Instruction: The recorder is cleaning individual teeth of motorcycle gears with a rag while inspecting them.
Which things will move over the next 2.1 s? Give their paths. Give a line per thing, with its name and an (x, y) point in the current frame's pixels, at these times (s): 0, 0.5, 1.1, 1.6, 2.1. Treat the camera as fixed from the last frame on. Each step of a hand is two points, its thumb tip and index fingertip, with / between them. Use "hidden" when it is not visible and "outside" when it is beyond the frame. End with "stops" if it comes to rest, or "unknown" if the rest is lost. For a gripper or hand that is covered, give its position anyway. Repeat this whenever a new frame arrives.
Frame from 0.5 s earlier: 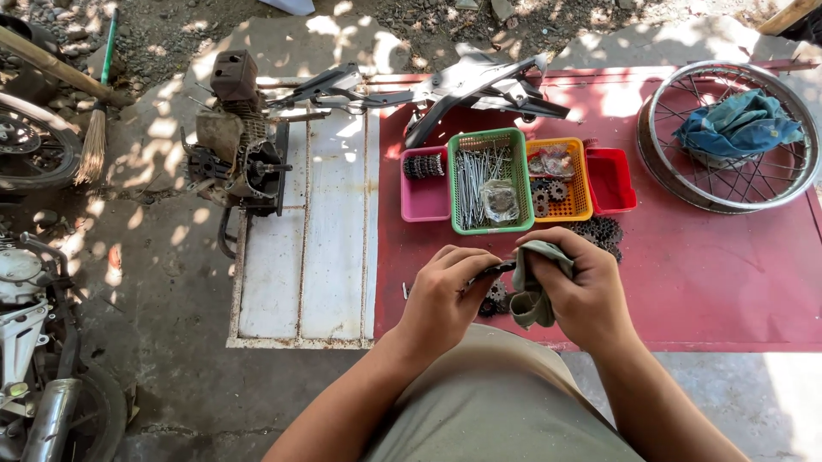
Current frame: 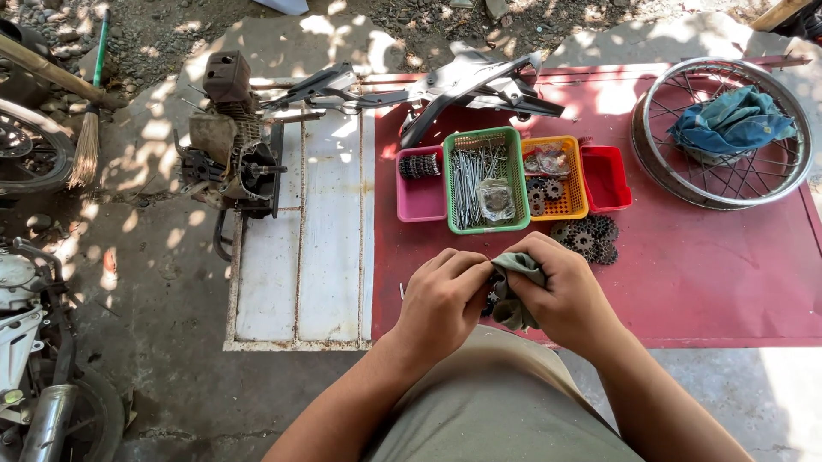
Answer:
small dark metal gear: hidden hidden (490, 272) (471, 280) (487, 276)
olive green rag: (515, 286) (514, 289) (569, 268) (499, 292) (523, 271)
left hand: (485, 277)/(495, 269) (486, 277)/(495, 266) (493, 275)/(503, 266) (474, 285)/(482, 271) (475, 288)/(478, 274)
right hand: (510, 280)/(499, 266) (509, 284)/(499, 265) (589, 223)/(555, 246) (501, 288)/(481, 258) (518, 264)/(496, 246)

